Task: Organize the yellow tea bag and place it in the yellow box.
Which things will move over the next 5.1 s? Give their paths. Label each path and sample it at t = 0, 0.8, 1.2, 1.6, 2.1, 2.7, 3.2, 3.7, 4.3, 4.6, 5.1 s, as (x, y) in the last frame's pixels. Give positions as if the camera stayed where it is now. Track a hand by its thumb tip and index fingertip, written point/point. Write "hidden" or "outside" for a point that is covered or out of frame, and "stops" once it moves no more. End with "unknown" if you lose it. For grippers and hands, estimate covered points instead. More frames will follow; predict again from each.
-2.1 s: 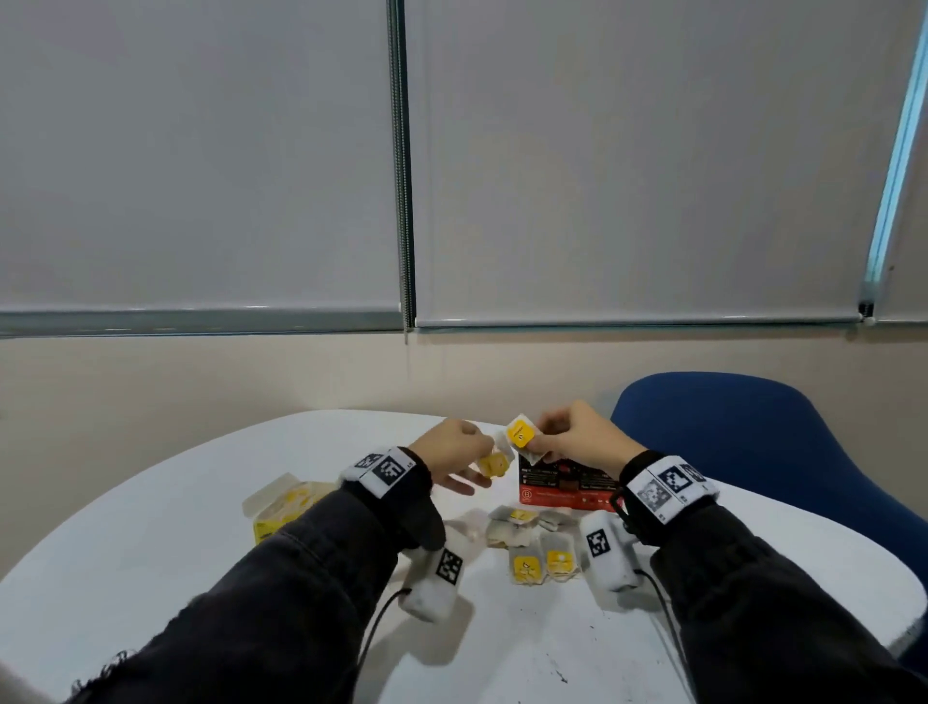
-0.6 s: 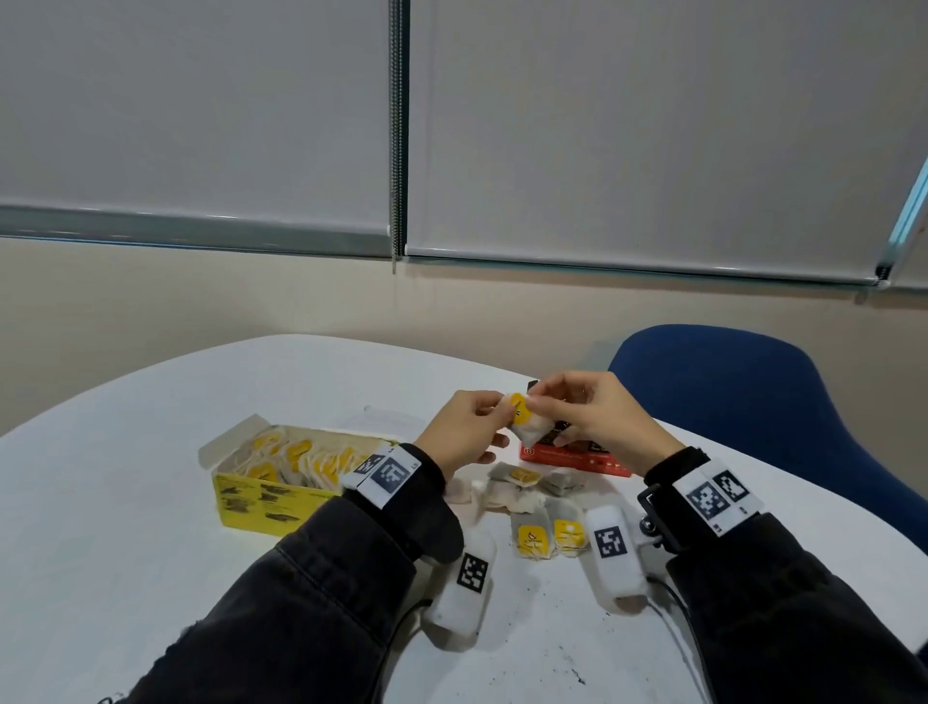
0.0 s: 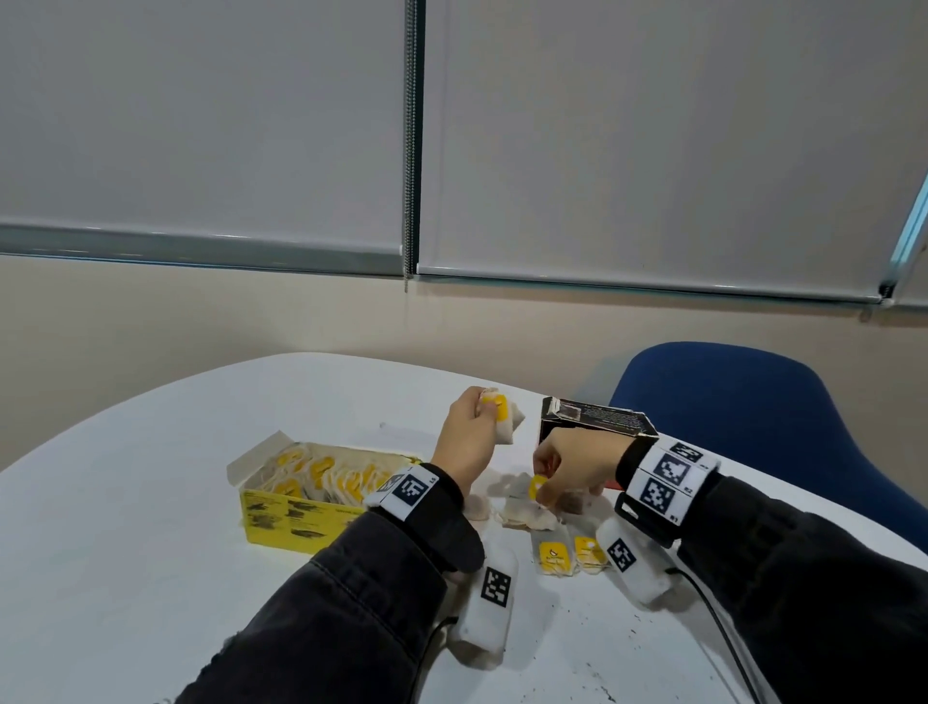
yellow tea box: (313, 499) (313, 499) (313, 499) (313, 499) (313, 499) (313, 499) (313, 499) (277, 568) (238, 569) stops
bunch of yellow tea bags: (502, 415) (532, 416) (522, 412) (521, 418) (534, 411) (466, 389) (340, 459) hidden hidden hidden hidden
bunch of yellow tea bags: hidden hidden hidden hidden hidden (455, 507) hidden hidden (446, 505) (465, 478) (523, 463)
left hand: (493, 395)/(505, 399) (522, 397)/(531, 398) (524, 404)/(520, 399) (531, 409)/(539, 400) (536, 414)/(545, 401) (434, 380)/(423, 347) (279, 537)/(301, 422) (286, 533)/(323, 437) (265, 546)/(296, 423) (426, 461)/(432, 412) (516, 461)/(514, 461)
right hand: (539, 501)/(548, 490) (552, 411)/(550, 394) (534, 413)/(527, 393) (526, 425)/(522, 404) (535, 418)/(538, 402) (474, 387)/(477, 383) (346, 445)/(332, 446) (328, 508)/(317, 509) (463, 522)/(445, 483) (463, 485)/(469, 472) (534, 471)/(543, 476)

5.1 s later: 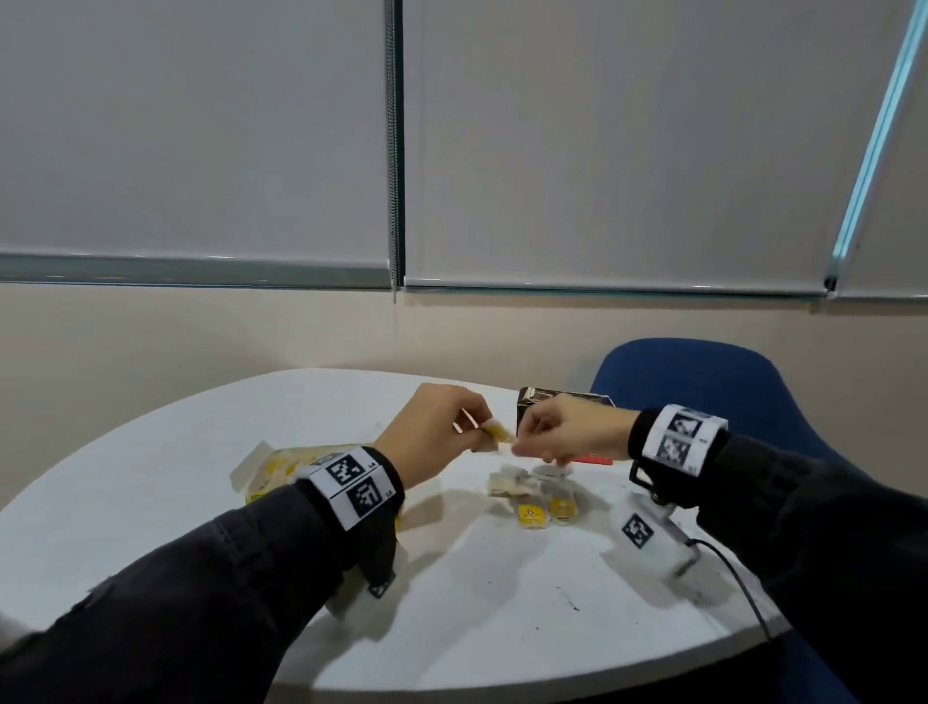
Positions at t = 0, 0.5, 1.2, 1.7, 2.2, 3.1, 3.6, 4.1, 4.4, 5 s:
yellow tea box: (287, 473) (287, 473) (287, 473) (287, 473) (287, 473) (287, 473) (287, 473) (287, 473) (287, 473) (323, 505)
bunch of yellow tea bags: (497, 433) (477, 446) (502, 464) (495, 453) (491, 456) (497, 403) (420, 369) (330, 440) (350, 464) hidden
yellow-tagged tea bag: (531, 512) (537, 503) (524, 448) hidden hidden hidden hidden hidden hidden hidden
left hand: (495, 437)/(493, 437) (476, 442)/(466, 423) (501, 448)/(495, 433) (487, 432)/(481, 441) (482, 439)/(476, 448) (482, 385)/(493, 403) (399, 348)/(408, 363) (336, 418)/(325, 430) (362, 455)/(348, 470) (351, 477)/(345, 475)
right hand: (512, 447)/(520, 452) (532, 508)/(525, 497) (516, 430)/(517, 430) (557, 485)/(540, 478) (542, 481)/(553, 475) (487, 400)/(510, 411) (425, 372)/(411, 368) (343, 436)/(341, 429) (360, 455)/(374, 447) (365, 508)/(363, 500)

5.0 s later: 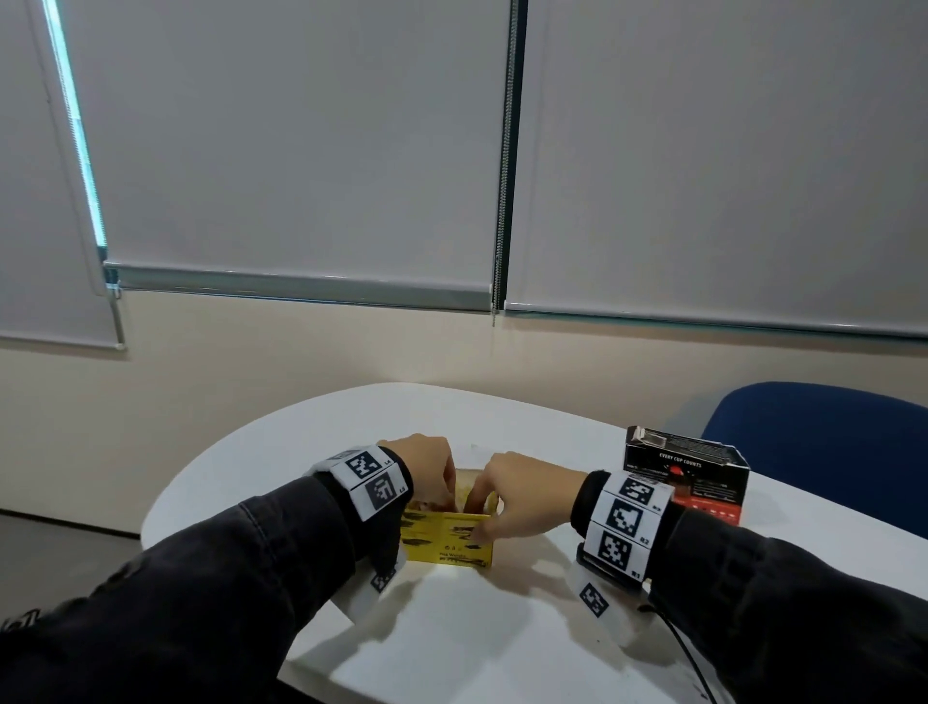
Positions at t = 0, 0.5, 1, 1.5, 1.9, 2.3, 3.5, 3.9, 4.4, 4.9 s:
yellow tea box: (448, 530) (469, 494) stops
bunch of yellow tea bags: hidden hidden (676, 572) (708, 529) (683, 454) (652, 452) (598, 420) (599, 423) (621, 450) (622, 451)
yellow-tagged tea bag: hidden hidden hidden hidden hidden (603, 529) (613, 523) (635, 439) hidden hidden
left hand: (455, 499)/(448, 496) (449, 502)/(424, 496) (546, 464)/(536, 450) (631, 547)/(612, 529) (607, 550)/(596, 526) (622, 446)/(619, 452) (578, 410)/(579, 403) (578, 411)/(580, 403) (605, 441)/(602, 435) (597, 444)/(600, 440)
right hand: (469, 533)/(466, 524) (537, 468)/(519, 471) (653, 567)/(658, 553) (692, 529)/(679, 516) (657, 448)/(662, 447) (644, 440)/(640, 443) (609, 531)/(618, 518) (636, 427)/(638, 437) (627, 433)/(619, 436) (610, 452)/(606, 445)

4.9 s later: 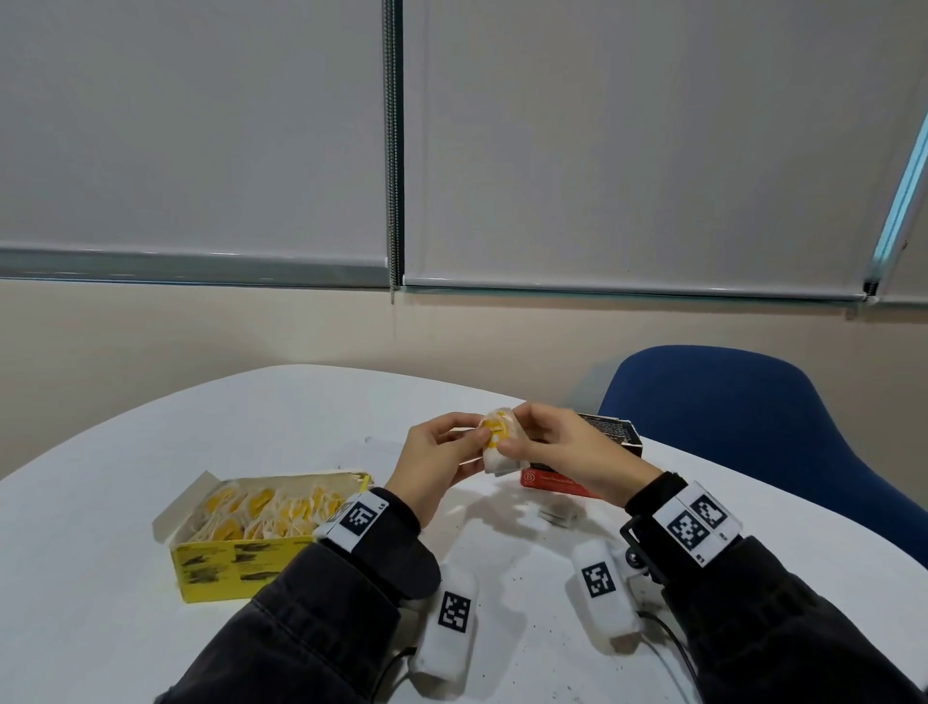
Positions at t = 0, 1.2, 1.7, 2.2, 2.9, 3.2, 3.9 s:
yellow tea box: (258, 537) (258, 537) (258, 537) (258, 537) (281, 574) (284, 570) (296, 565)
bunch of yellow tea bags: (502, 441) (492, 435) (367, 429) (330, 499) hidden hidden hidden
left hand: (486, 430)/(490, 425) (485, 426)/(486, 431) (358, 413)/(347, 431) (313, 493)/(282, 500) (312, 511)/(291, 503) (317, 514)/(294, 514) (315, 512)/(283, 513)
right hand: (497, 439)/(496, 431) (512, 436)/(500, 427) (498, 448)/(483, 449) (427, 477)/(416, 477) (356, 544)/(328, 530) (348, 549)/(339, 540) (508, 472)/(498, 468)

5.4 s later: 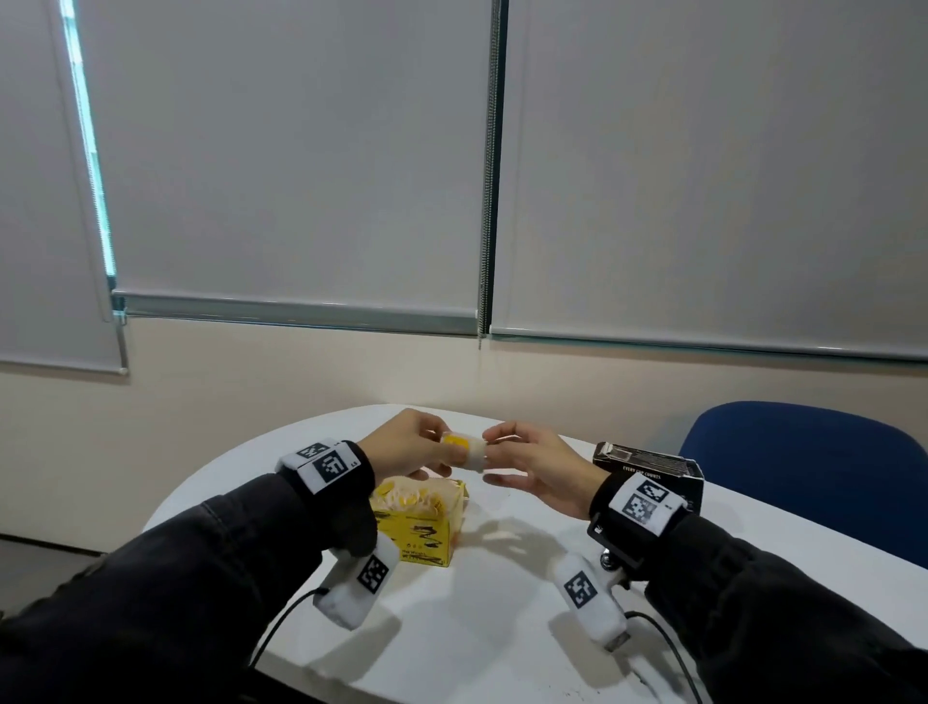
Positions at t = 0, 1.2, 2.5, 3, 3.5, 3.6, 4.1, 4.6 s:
yellow-tagged tea bag: (464, 451) hidden (445, 496) (446, 499) hidden hidden hidden hidden
left hand: (467, 449)/(456, 449) (443, 507)/(439, 509) (437, 492)/(442, 491) (434, 485)/(427, 490) (444, 491)/(437, 507) (440, 493)/(439, 512) (439, 491)/(442, 502) (454, 499)/(460, 508)
right hand: (484, 453)/(484, 439) (480, 493)/(475, 490) (480, 504)/(470, 501) (481, 505)/(470, 502) (487, 507)/(460, 506) (489, 509)/(458, 508) (497, 502)/(456, 502) (480, 504)/(458, 502)

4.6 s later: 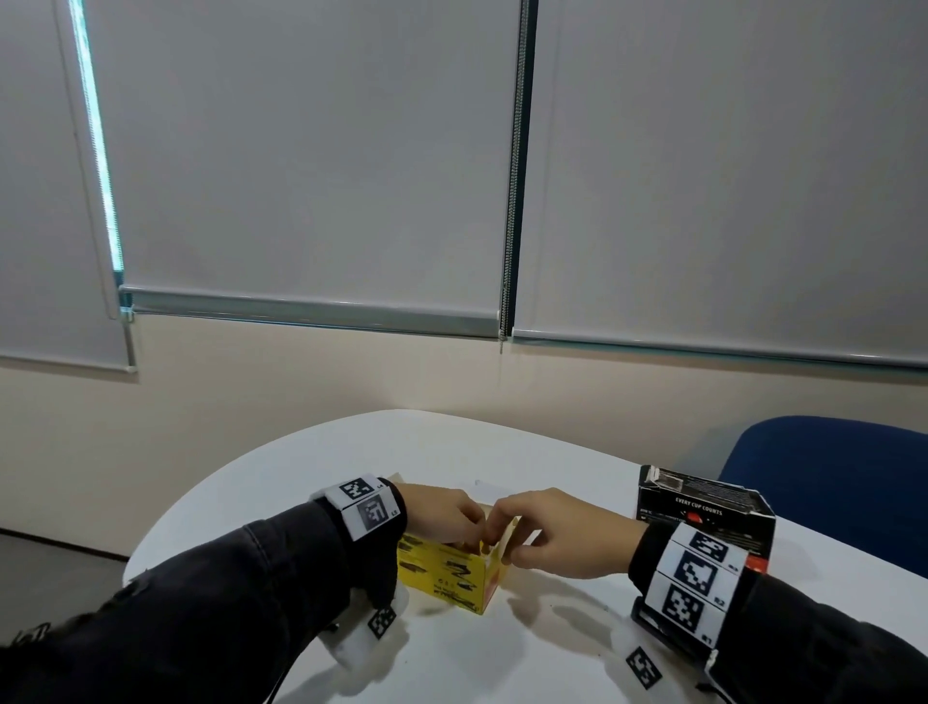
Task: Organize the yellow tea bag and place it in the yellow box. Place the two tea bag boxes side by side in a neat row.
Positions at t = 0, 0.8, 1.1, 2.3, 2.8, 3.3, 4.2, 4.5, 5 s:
yellow tea box: (452, 563) (461, 566) (463, 567) (548, 605) (554, 594) (555, 594) (561, 592) stops
left hand: (481, 536)/(487, 545) (482, 541)/(474, 546) (493, 528)/(482, 529) (483, 575)/(481, 563) (495, 598)/(494, 512) (496, 595)/(482, 509) (514, 590)/(529, 541) (502, 593)/(526, 542) (515, 602)/(506, 505)
right hand: (513, 545)/(487, 541) (516, 547)/(480, 517) (529, 555)/(496, 531) (583, 522)/(588, 539) (604, 507)/(596, 516) (613, 540)/(609, 524) (629, 589)/(610, 573) (628, 593)/(613, 584) (716, 536)/(696, 452)

